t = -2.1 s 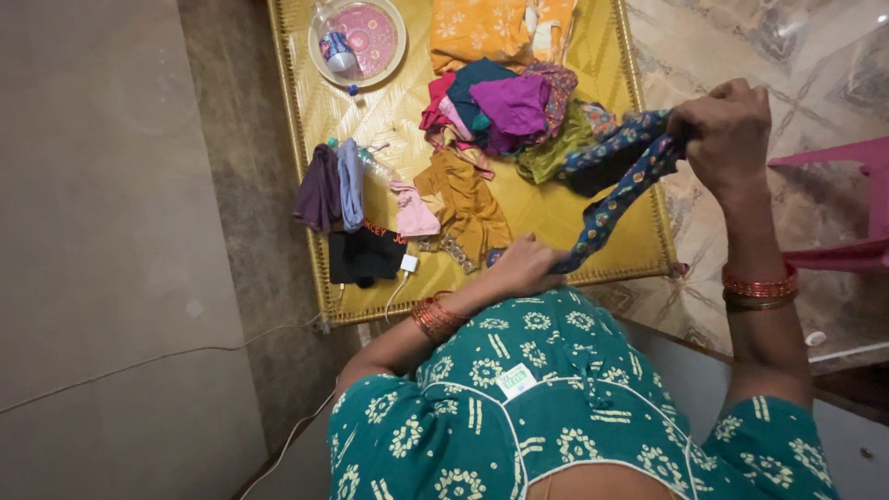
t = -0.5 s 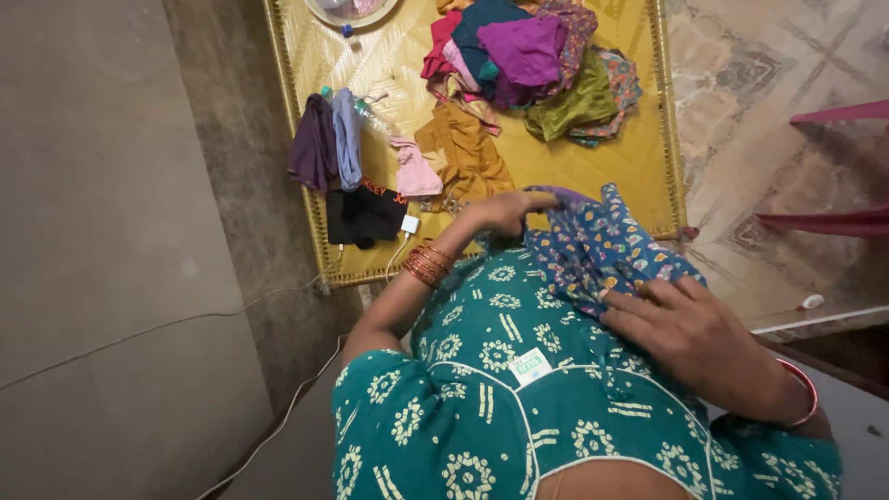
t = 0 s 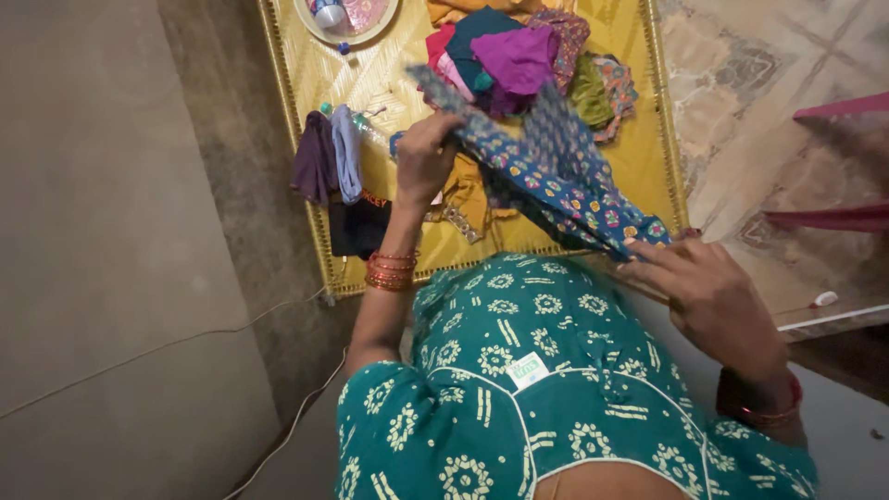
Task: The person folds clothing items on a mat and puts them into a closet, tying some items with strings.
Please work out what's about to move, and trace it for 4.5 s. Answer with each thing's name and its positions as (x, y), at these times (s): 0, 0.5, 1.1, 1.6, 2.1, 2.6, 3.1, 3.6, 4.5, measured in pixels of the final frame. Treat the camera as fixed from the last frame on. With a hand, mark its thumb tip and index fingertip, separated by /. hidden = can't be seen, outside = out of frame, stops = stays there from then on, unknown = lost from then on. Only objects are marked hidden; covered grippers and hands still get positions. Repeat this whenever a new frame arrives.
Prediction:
blue patterned blouse: (556, 181) (574, 172) (533, 246) (547, 162) (521, 243) (574, 198) (512, 234) (598, 203) (721, 273)
left hand: (457, 136)/(461, 118) (477, 150)/(470, 139) (434, 220)/(439, 193) (383, 164)/(394, 143) (500, 119)/(511, 67) (533, 243)/(546, 238) (514, 223)/(527, 226) (462, 159)/(497, 155) (649, 248)/(663, 227)
right hand: (670, 289)/(624, 268) (731, 135)/(715, 120) (635, 255)/(626, 253) (691, 200)/(694, 178) (634, 368)/(602, 354) (650, 132)/(661, 115) (516, 279)/(511, 210) (658, 199)/(640, 188) (756, 329)/(780, 295)

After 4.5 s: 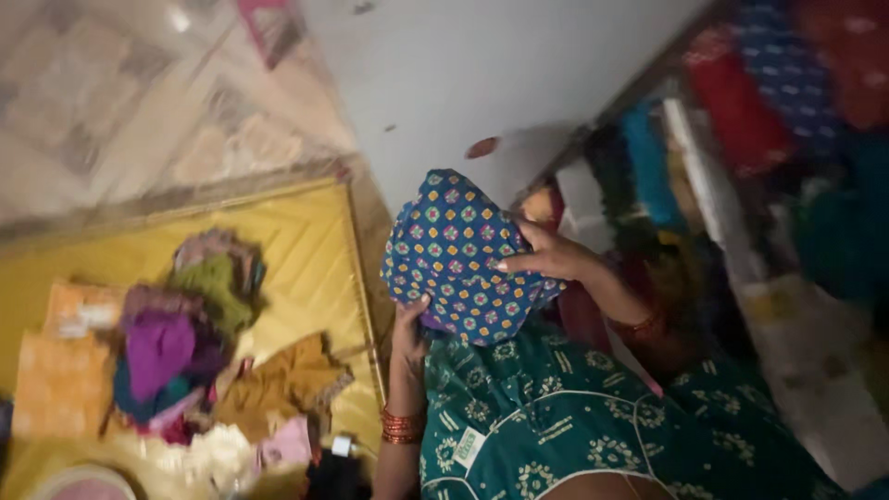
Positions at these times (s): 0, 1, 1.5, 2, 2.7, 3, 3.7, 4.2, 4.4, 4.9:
blue patterned blouse: (461, 257) outside outside hidden hidden hidden hidden hidden hidden hidden
mustard yellow blouse with tie strings: (282, 386) (282, 386) (282, 386) (282, 386) (282, 386) (282, 386) (282, 386) (277, 372) (305, 366) (313, 383)
right hand: (503, 266)/(486, 229) outside outside (573, 169)/(571, 137) (545, 335)/(512, 303) (542, 346)/(499, 326) (336, 368)/(324, 350) (309, 346)/(302, 347) (317, 322)/(313, 323) (316, 406)/(288, 392)

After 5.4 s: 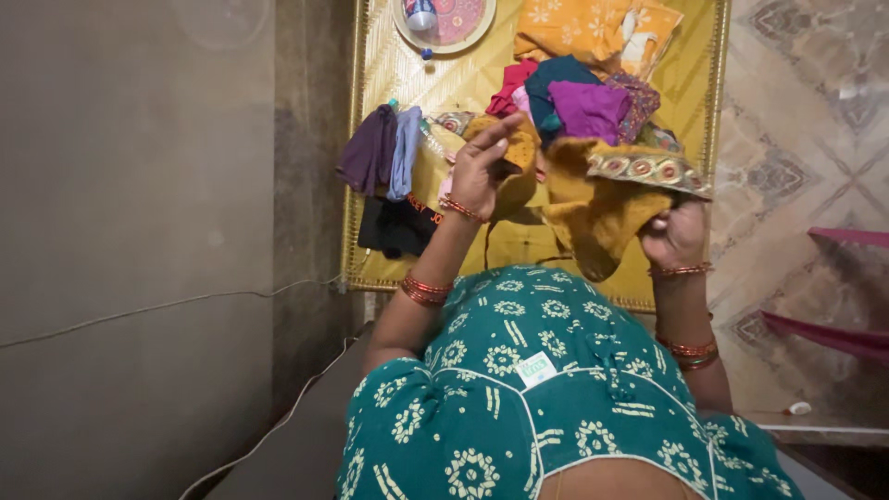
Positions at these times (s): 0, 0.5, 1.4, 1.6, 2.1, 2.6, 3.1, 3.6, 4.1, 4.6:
mustard yellow blouse with tie strings: (590, 194) (581, 207) (567, 184) (560, 183) (559, 174) (569, 169) (531, 131) (508, 153) (510, 187) (516, 176)
left hand: (506, 143)/(515, 120) (558, 182)/(571, 182) (598, 247)/(601, 242) (597, 249)/(599, 246) (593, 247)/(609, 230) (613, 137)/(614, 112) (533, 94)/(536, 64) (521, 117)/(524, 56) (567, 170)/(568, 154) (551, 162)/(563, 138)
right hand: (680, 169)/(660, 163) (658, 188)/(640, 179) (601, 189)/(593, 171) (605, 185)/(594, 170) (603, 199)/(602, 192) (621, 169)/(632, 137) (625, 158)/(621, 143) (577, 139)/(574, 135) (576, 208)/(570, 166) (608, 184)/(620, 180)

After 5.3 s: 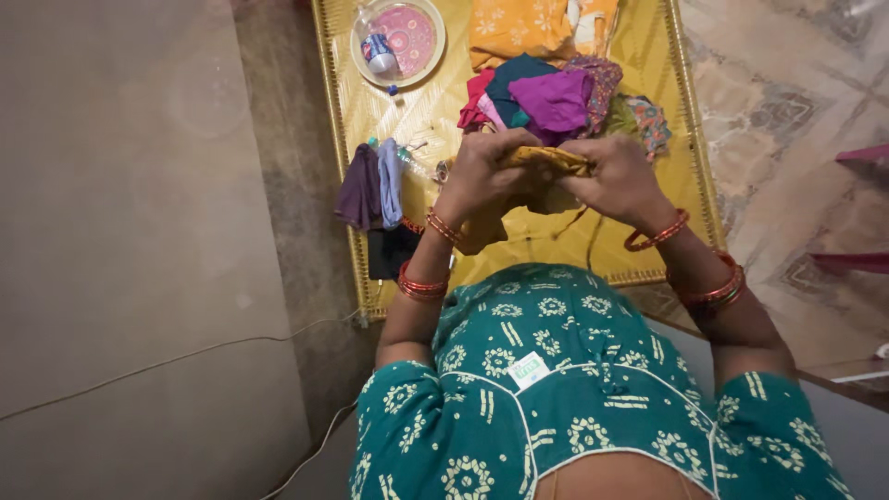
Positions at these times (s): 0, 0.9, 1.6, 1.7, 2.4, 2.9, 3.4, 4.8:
mustard yellow blouse with tie strings: (528, 183) (509, 271) (524, 225) (523, 231) (509, 235) (512, 244) (449, 205) (447, 118)
left hand: (541, 172)/(539, 149) (453, 209)/(467, 174) (493, 241)/(508, 241) (488, 238)/(503, 238) (454, 216)/(461, 197) (491, 252)/(497, 224) (438, 210)/(448, 190) (428, 110)/(432, 90)
right hand: (555, 186)/(553, 157) (622, 325)/(597, 304) (513, 132)/(519, 139) (503, 152)/(507, 157) (515, 241)/(516, 241) (518, 237)/(522, 239) (578, 160)/(582, 163) (615, 201)/(609, 211)

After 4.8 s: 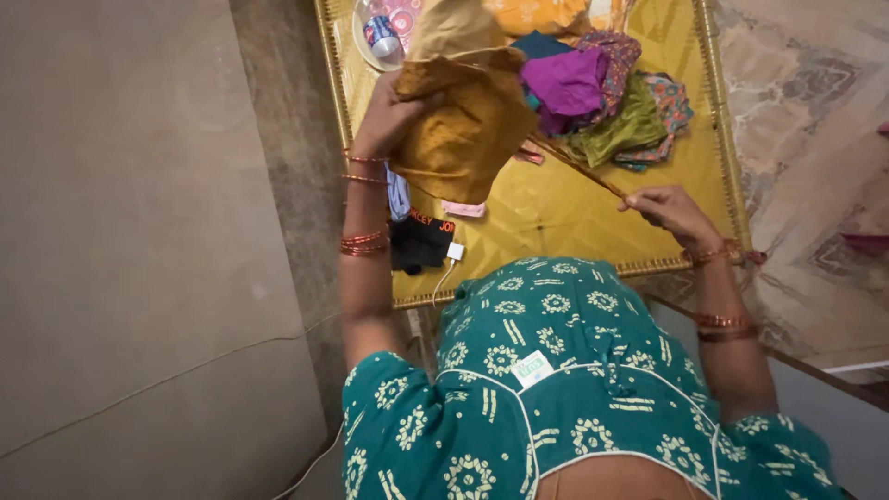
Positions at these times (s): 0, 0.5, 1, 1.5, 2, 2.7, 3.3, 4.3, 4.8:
mustard yellow blouse with tie strings: (461, 111) (423, 110) (537, 177) (582, 248) (578, 251) (577, 229) (551, 175) (589, 263) (575, 238)
left hand: (441, 104)/(446, 82) (412, 94)/(404, 72) (533, 170)/(537, 135) (566, 240)/(580, 210) (558, 214)/(569, 213) (565, 198)/(559, 200) (498, 142)/(506, 150) (605, 255)/(611, 242) (583, 219)/(594, 203)
right hand: (633, 200)/(626, 209) (692, 236)/(700, 231) (644, 230)/(608, 210) (579, 77)/(573, 80) (586, 73)/(586, 76) (567, 185)/(579, 189) (773, 188)/(770, 190) (560, 158)/(545, 167) (680, 62)/(596, 125)

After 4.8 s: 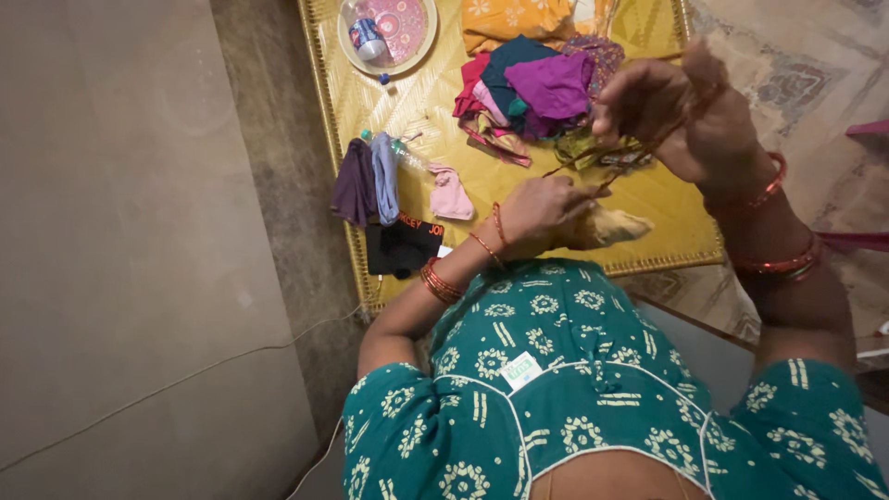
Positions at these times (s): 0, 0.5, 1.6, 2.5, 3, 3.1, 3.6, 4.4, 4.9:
mustard yellow blouse with tie strings: (583, 226) (543, 195) (558, 163) (555, 169) (575, 201) (584, 217) (550, 161) (534, 143) (544, 171)
left hand: (592, 208)/(604, 193) (551, 159)/(552, 157) (531, 140)/(542, 127) (535, 154)/(542, 145) (559, 183)/(560, 179) (563, 193)/(551, 197) (492, 107)/(510, 112) (462, 110)/(469, 88) (487, 156)/(498, 138)
right hand: (699, 43)/(609, 109) (871, 177)/(713, 190) (598, 167)/(608, 156) (617, 179)/(624, 171) (658, 154)/(649, 146) (624, 106)/(619, 100) (606, 165)/(586, 147) (568, 186)/(564, 139) (568, 191)/(563, 149)

